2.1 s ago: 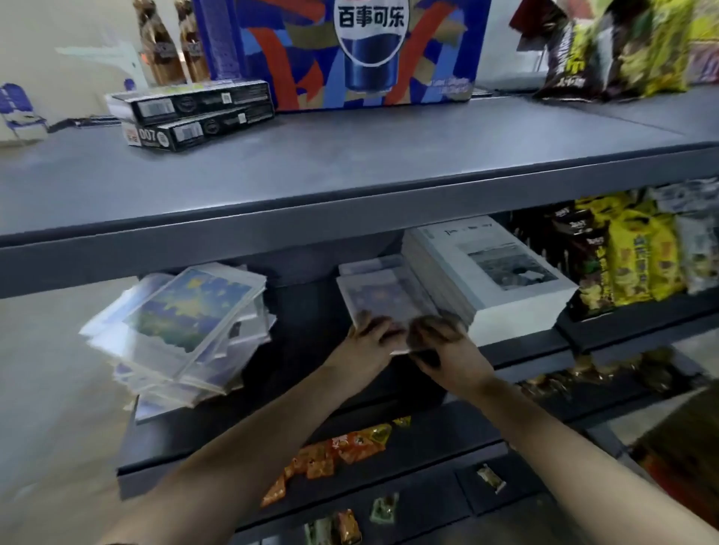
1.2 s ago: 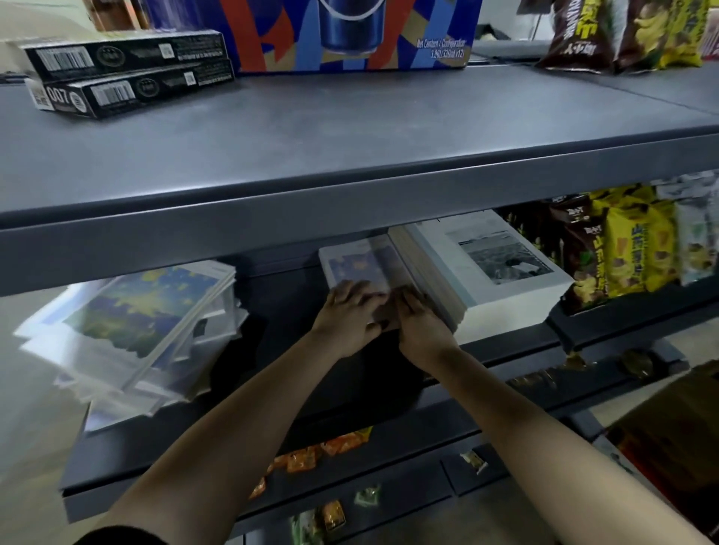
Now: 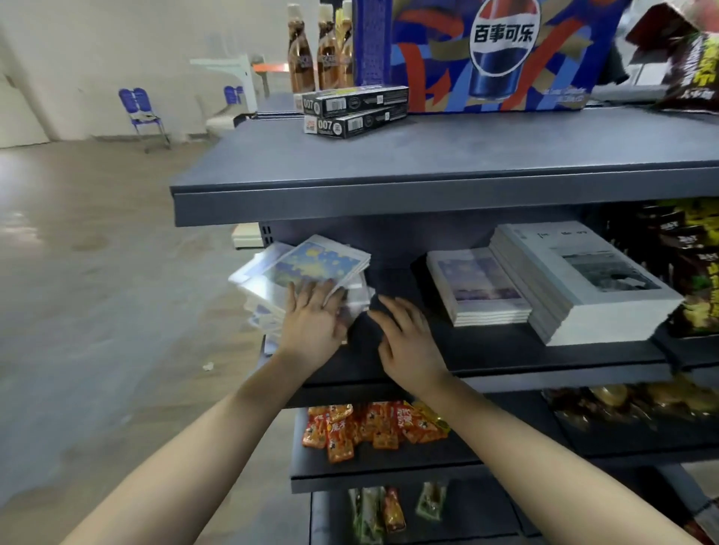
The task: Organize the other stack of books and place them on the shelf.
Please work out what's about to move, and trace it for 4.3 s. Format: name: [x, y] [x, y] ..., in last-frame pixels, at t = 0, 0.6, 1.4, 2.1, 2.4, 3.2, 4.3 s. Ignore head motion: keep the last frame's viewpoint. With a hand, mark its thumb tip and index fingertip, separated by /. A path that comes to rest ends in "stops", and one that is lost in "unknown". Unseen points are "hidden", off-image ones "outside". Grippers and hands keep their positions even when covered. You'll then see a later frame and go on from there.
notebook with starry sky cover: [308, 273] [313, 285] [321, 298] [355, 296] [413, 291] [480, 291] [475, 275]
left hand: [342, 318]/[336, 297] [327, 323]/[314, 321] [313, 352]/[306, 335] [353, 343]/[352, 324] [406, 339]/[408, 320] [479, 335]/[471, 322] [477, 309]/[465, 301]
right hand: [386, 338]/[374, 311] [333, 332]/[327, 299] [341, 349]/[335, 319] [370, 343]/[370, 319] [420, 339]/[421, 317] [498, 334]/[489, 317] [510, 318]/[486, 298]

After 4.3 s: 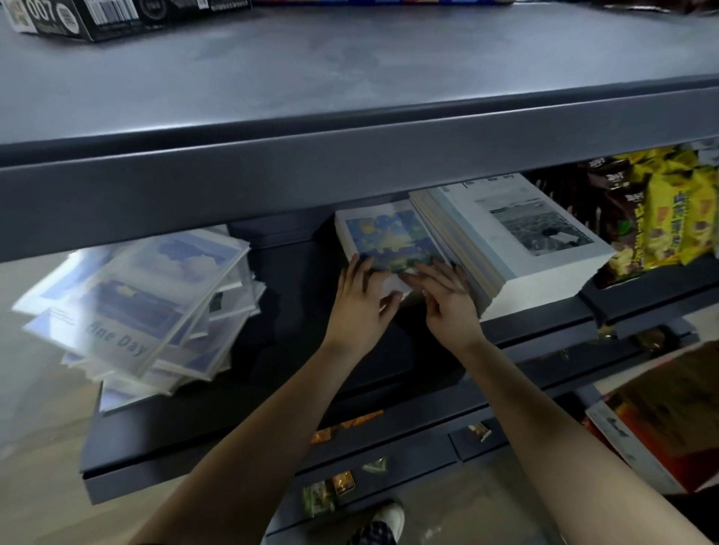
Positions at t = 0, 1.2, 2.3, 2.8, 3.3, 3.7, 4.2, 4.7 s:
blue cloud 'Fine Day' notebook: [144, 299] [144, 299] [155, 296] [191, 310] [326, 267] [399, 268] [397, 251] [397, 245]
left hand: [397, 294]/[383, 282] [354, 306]/[339, 256] [152, 375]/[123, 372] [178, 397]/[176, 360] [311, 338]/[306, 309] [380, 326]/[386, 301] [390, 300]/[396, 277] [388, 293]/[393, 267]
right hand: [436, 297]/[408, 274] [371, 296]/[355, 269] [187, 364]/[160, 351] [238, 369]/[219, 342] [355, 324]/[349, 303] [426, 314]/[418, 300] [456, 301]/[431, 276] [438, 290]/[423, 274]

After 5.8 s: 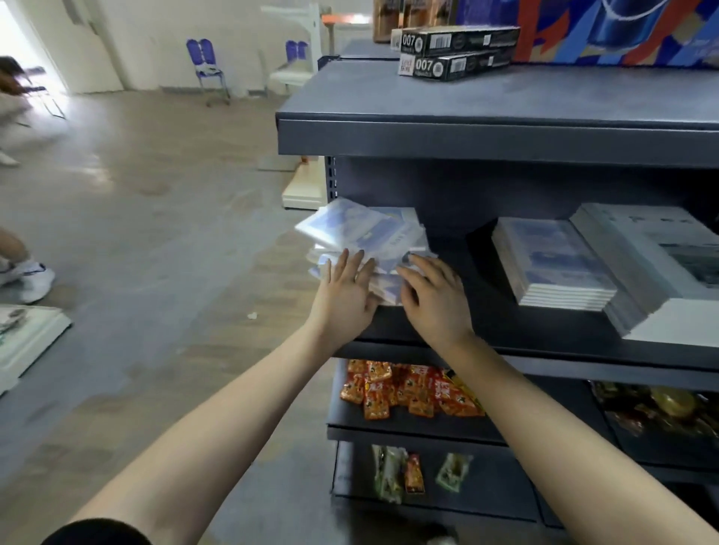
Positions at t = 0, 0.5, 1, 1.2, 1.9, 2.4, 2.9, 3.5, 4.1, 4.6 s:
blue cloud 'Fine Day' notebook: [359, 233] [361, 231] [380, 245] [405, 263] [382, 272] [407, 263] [519, 251] [528, 253] [536, 254] [556, 254]
left hand: [371, 288]/[367, 251] [351, 286]/[350, 251] [359, 264]/[353, 238] [367, 280]/[373, 253] [357, 317]/[358, 272] [413, 305]/[407, 277] [522, 291]/[517, 264] [538, 289]/[536, 262] [552, 289]/[540, 248] [452, 269]/[436, 236]
right hand: [403, 282]/[399, 271] [387, 270]/[377, 242] [390, 274]/[392, 270] [376, 290]/[379, 285] [384, 324]/[380, 295] [422, 311]/[427, 282] [543, 289]/[543, 272] [563, 294]/[563, 260] [562, 271]/[548, 251] [476, 274]/[468, 243]

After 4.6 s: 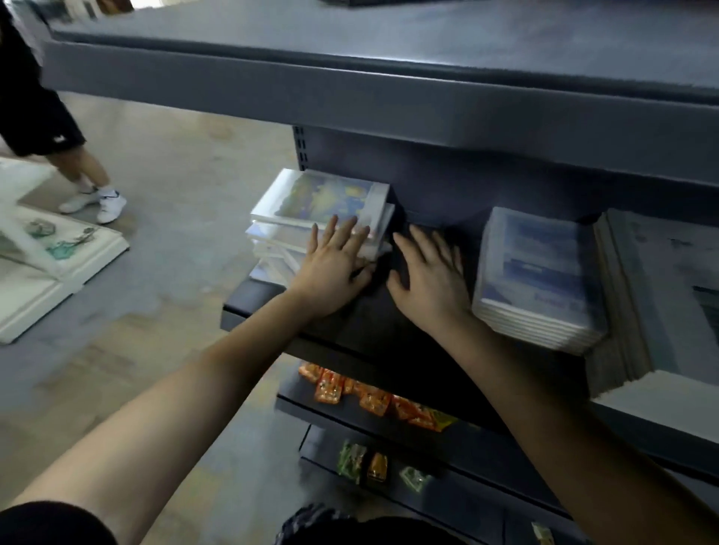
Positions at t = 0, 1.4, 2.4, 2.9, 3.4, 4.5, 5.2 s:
notebook with starry sky cover: [322, 202] [302, 224] [316, 229] [313, 234] [305, 244] [511, 271] [508, 253]
left hand: [364, 260]/[358, 216] [250, 224]/[274, 217] [280, 269]/[305, 237] [280, 279]/[294, 243] [285, 301]/[298, 281] [477, 337]/[494, 317] [484, 297]/[501, 271]
right hand: [390, 271]/[394, 231] [246, 247]/[257, 240] [367, 251]/[345, 238] [354, 282]/[326, 264] [317, 304]/[310, 270] [504, 341]/[505, 326] [520, 313]/[530, 277]

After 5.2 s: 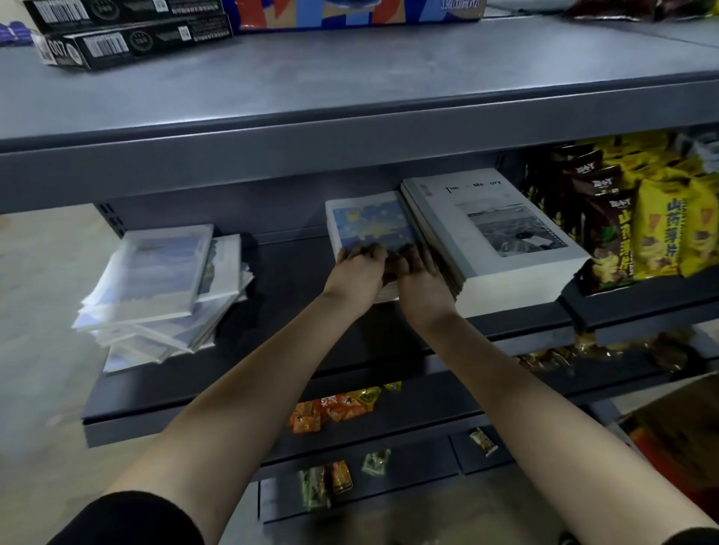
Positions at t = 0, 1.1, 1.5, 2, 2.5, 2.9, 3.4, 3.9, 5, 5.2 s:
notebook with lavender landscape cover: [152, 274] [152, 274] [153, 274] [176, 301] [174, 304] [176, 318] [158, 320] [150, 328] [297, 246] [374, 246]
left hand: [373, 277]/[376, 250] [158, 329]/[152, 296] [151, 338]/[151, 311] [113, 376]/[126, 355] [102, 361]/[124, 345] [91, 360]/[108, 347] [126, 374]/[148, 357] [176, 395]/[177, 344] [285, 300]/[309, 274] [355, 296]/[381, 267]
right hand: [403, 277]/[397, 246] [179, 327]/[169, 302] [170, 323]/[167, 313] [202, 344]/[176, 328] [226, 330]/[197, 310] [205, 377]/[201, 356] [231, 340]/[202, 320] [220, 361]/[198, 345] [327, 299]/[320, 276] [400, 293]/[392, 275]

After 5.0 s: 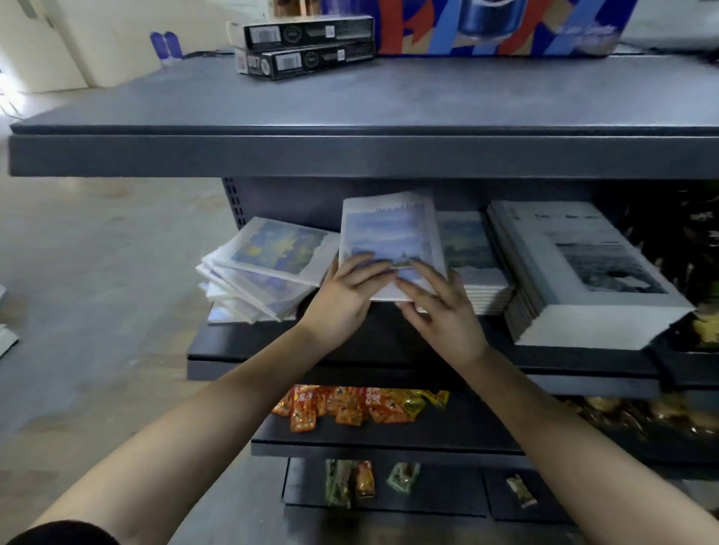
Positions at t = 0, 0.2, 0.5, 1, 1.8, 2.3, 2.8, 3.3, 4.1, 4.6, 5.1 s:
notebook with lavender landscape cover: [391, 244] [460, 257] [469, 252] [463, 243] stops
notebook with starry sky cover: [279, 251] [279, 251] [279, 251] [279, 251] [272, 249] [274, 270] [290, 283] [371, 288] [372, 278] [375, 266] [372, 268]
left hand: [372, 289]/[395, 272] [432, 300]/[461, 279] [476, 303]/[485, 269] [471, 286]/[470, 254] [304, 290]/[299, 260] [284, 329]/[276, 315] [279, 330]/[285, 309] [343, 314]/[363, 293] [356, 311]/[360, 286] [356, 301]/[365, 277] [310, 298]/[306, 256]
right hand: [408, 297]/[407, 275] [476, 306]/[471, 288] [505, 307]/[487, 285] [488, 287]/[479, 255] [326, 312]/[314, 298] [333, 313]/[315, 288] [333, 318]/[324, 304] [404, 333]/[391, 314] [389, 322]/[383, 294] [388, 316]/[386, 293] [361, 314]/[354, 284]

